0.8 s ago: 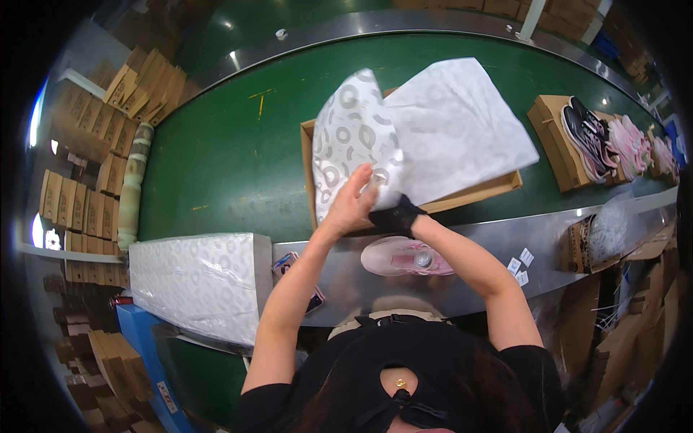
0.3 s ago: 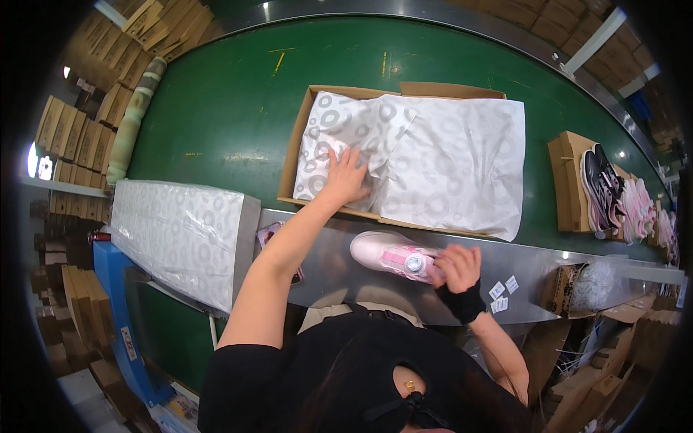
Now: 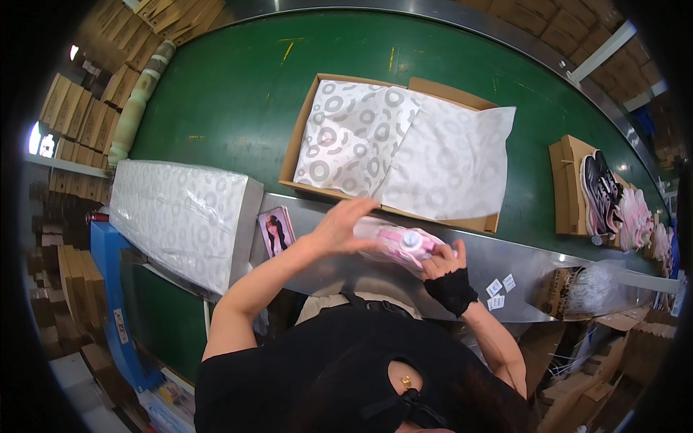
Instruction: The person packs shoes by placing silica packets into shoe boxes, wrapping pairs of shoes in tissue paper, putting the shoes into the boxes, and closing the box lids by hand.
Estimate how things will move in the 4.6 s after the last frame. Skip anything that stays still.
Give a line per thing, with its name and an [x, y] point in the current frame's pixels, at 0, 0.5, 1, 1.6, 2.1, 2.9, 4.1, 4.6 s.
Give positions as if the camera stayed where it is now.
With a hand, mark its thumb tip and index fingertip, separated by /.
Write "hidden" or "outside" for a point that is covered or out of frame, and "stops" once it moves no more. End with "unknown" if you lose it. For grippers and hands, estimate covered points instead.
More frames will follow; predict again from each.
brown cardboard shoe box: [390, 154] [390, 154] [390, 154] [390, 143] [351, 145] [170, 330] [144, 330] hidden
pink and white sneaker: [398, 242] [338, 176] [392, 153] hidden hidden hidden hidden hidden
small white silica packet: [496, 302] [496, 302] [496, 302] hidden hidden hidden hidden [450, 288]
left hand: [378, 241]/[376, 199] [323, 220]/[310, 184] [395, 149]/[393, 162] [352, 167]/[339, 164] [286, 145]/[316, 152] [163, 320]/[180, 312] [384, 268]/[379, 266] [437, 286]/[429, 273]
right hand: [425, 271]/[428, 267] [427, 211]/[432, 185] [435, 231]/[430, 225] [428, 201]/[415, 181] [446, 156]/[465, 114] [416, 233]/[424, 216] [498, 288]/[508, 280] [457, 286]/[462, 270]

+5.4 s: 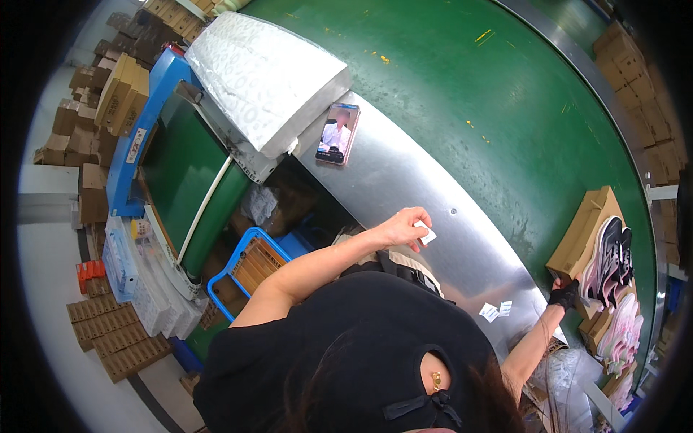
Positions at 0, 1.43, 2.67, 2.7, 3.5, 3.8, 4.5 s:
small white silica packet: [426, 233] [401, 215] [450, 186] [451, 185] [484, 174] stops
brown cardboard shoe box: [585, 238] [520, 170] [520, 170] [523, 166] [536, 186] [528, 178] [528, 178]
pair of black and pink sneakers: [609, 260] [542, 180] [432, 226] stops
left hand: [428, 230]/[429, 228] [396, 210]/[403, 209] [446, 180]/[451, 175] [447, 181]/[451, 175] [473, 176]/[463, 171] [465, 163]/[462, 157] [277, 98]/[271, 95]
right hand: [580, 271]/[571, 272] [542, 217]/[553, 220] [490, 227]/[490, 225] [493, 220]/[498, 209] [552, 291]/[548, 283] [523, 289]/[511, 287] [505, 240]/[507, 235]

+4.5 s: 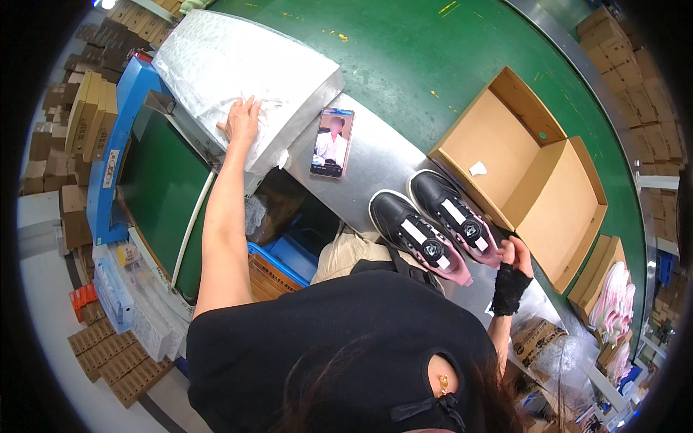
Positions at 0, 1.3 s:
white patterned tissue paper sheet: [247, 81] [501, 166]
left hand: [259, 104]/[251, 100] [470, 155]/[491, 122]
right hand: [510, 246]/[511, 240] [606, 270]/[602, 265]

